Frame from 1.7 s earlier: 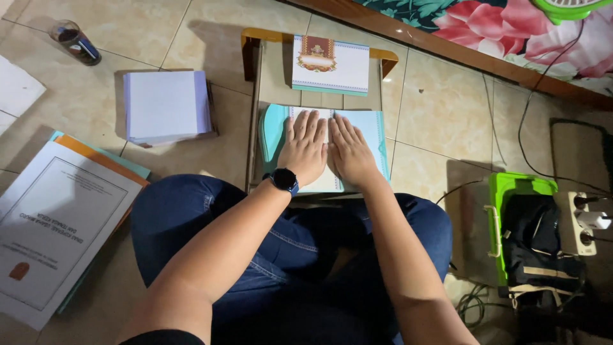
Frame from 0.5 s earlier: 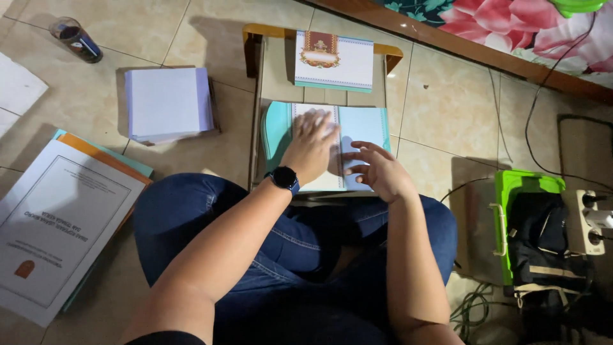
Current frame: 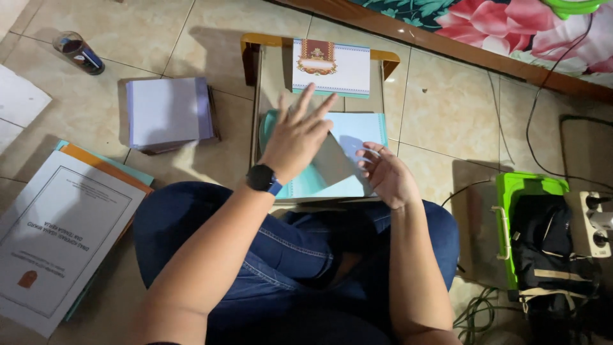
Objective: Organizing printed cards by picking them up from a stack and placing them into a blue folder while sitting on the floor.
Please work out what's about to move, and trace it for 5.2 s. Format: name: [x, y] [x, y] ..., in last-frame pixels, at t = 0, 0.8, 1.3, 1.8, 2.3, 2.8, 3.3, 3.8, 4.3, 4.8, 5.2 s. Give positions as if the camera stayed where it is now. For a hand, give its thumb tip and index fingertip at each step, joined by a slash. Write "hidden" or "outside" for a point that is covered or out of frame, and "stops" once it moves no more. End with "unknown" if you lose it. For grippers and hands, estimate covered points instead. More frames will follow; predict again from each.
white and teal printed card with brown emblem: [328, 158] [328, 147] [325, 152] [324, 151] [316, 153] [314, 151] stops
left hand: [324, 127]/[327, 125] [302, 147]/[295, 104] [336, 156]/[336, 133] [332, 161]/[335, 133] [330, 148]/[328, 127] [324, 152]/[325, 127] [324, 153]/[323, 127] [322, 152]/[320, 125] stops
right hand: [386, 151]/[367, 142] [364, 160]/[361, 150] [357, 168]/[360, 151] [358, 159]/[353, 152] [346, 169]/[338, 161] [338, 168]/[329, 137] [328, 138]/[327, 112] [330, 159]/[331, 132] [331, 159]/[329, 130] [328, 139]/[326, 114] [335, 175]/[334, 148]

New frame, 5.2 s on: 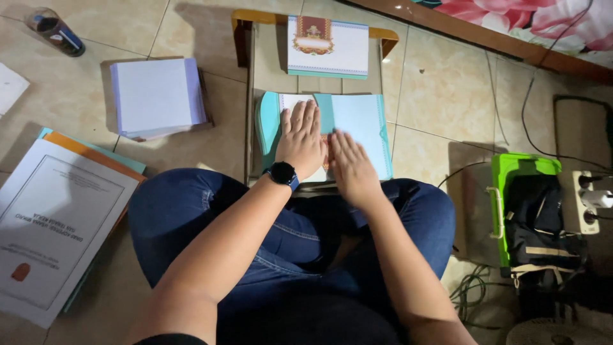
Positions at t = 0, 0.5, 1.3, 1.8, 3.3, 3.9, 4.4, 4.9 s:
white and teal printed card with brown emblem: [307, 136] [307, 136] [310, 130] [329, 135] [356, 65] [337, 46] stops
left hand: [319, 138]/[317, 108] [332, 192]/[351, 153] [331, 165]/[346, 148] [352, 167]/[357, 160] [315, 58]/[311, 50] [317, 69]/[307, 26] [312, 83]/[305, 32] [324, 73]/[304, 30]
right hand: [333, 162]/[332, 134] [387, 132]/[374, 128] [392, 131]/[379, 128] [358, 155]/[379, 117] [395, 68]/[395, 63] [375, 44]/[377, 34] [370, 57]/[373, 41] [347, 58]/[373, 33]

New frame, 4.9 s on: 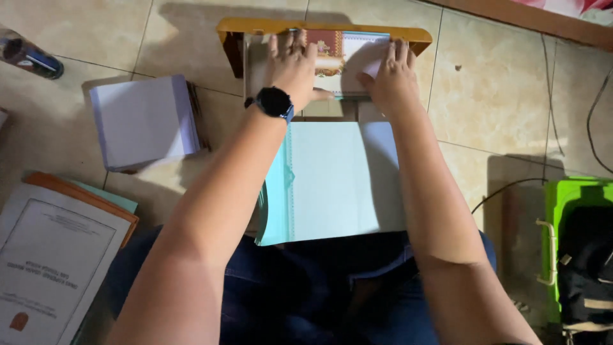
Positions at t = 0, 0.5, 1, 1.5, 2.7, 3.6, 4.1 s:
white and teal printed card with brown emblem: [335, 180] [335, 180] [335, 180] [335, 180] [344, 186] [320, 183] [315, 185]
left hand: [333, 97]/[308, 47] [328, 103]/[318, 44] [329, 101]/[305, 33] [281, 173]/[274, 154] [348, 219]/[345, 184] [316, 175]/[294, 142] [330, 184]/[337, 162]
right hand: [361, 75]/[393, 43] [339, 70]/[351, 34] [347, 61]/[384, 33] [403, 180]/[402, 169] [439, 177]/[390, 171] [345, 219]/[340, 197] [343, 219]/[340, 196]

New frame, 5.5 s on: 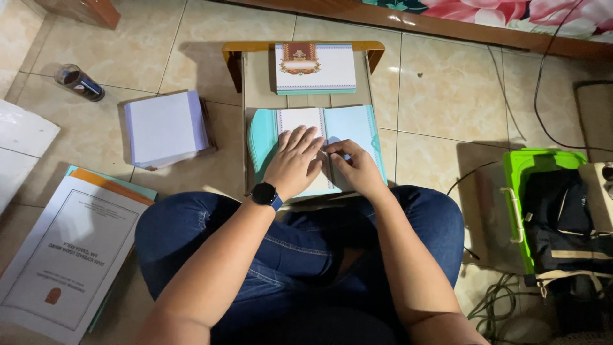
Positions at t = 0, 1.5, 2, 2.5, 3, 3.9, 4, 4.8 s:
left hand: [320, 162]/[322, 139] [322, 163]/[316, 134] [314, 159]/[313, 133] [314, 156]/[313, 131] [310, 154]/[310, 129] [311, 154]/[311, 129] [311, 153]/[310, 128] [305, 153]/[302, 121]
right hand: [333, 157]/[328, 151] [327, 162]/[320, 135] [319, 143]/[316, 115] [320, 150]/[318, 124] [321, 169]/[324, 141] [320, 165]/[323, 136] [320, 152]/[320, 124] [326, 184]/[318, 165]

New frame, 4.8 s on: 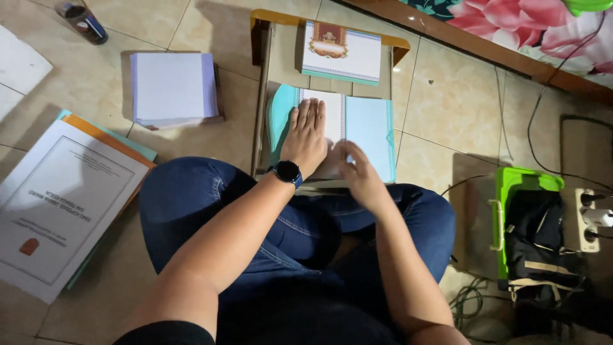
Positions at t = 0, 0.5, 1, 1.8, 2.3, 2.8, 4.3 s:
white and teal printed card with brown emblem: [320, 134] [329, 126] [354, 117] [330, 136] [321, 140] [312, 137] [313, 135]
left hand: [320, 134]/[322, 102] [324, 134]/[334, 92] [321, 109]/[321, 103] [325, 141]/[322, 113] [330, 138]/[332, 103] [329, 140]/[326, 112] [327, 142]/[325, 114]
right hand: [340, 168]/[333, 148] [343, 165]/[349, 151] [377, 135]/[403, 119] [359, 142]/[363, 130] [346, 153]/[342, 149] [342, 143]/[333, 119] [340, 141]/[331, 119]

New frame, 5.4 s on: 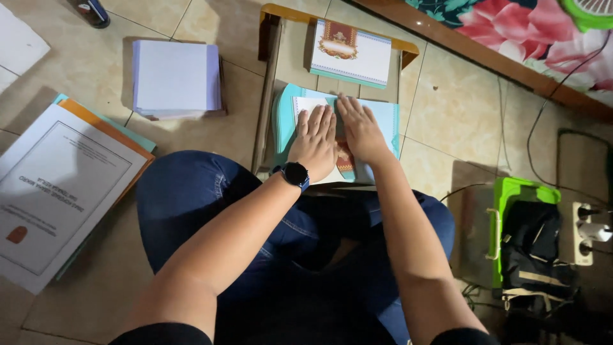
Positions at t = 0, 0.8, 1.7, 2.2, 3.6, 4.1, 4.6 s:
white and teal printed card with brown emblem: [323, 139] [325, 142] [357, 126] [377, 122] [363, 54] stops
left hand: [335, 144]/[333, 115] [340, 148]/[339, 121] [359, 148]/[367, 141] [343, 101]/[347, 107] [337, 81]/[330, 47] [337, 81]/[333, 52] [345, 78]/[330, 42]
right hand: [347, 125]/[338, 100] [358, 183]/[353, 155] [375, 173]/[376, 154] [406, 135]/[413, 123] [401, 62]/[404, 58] [401, 61]/[402, 58] [408, 59]/[406, 55]

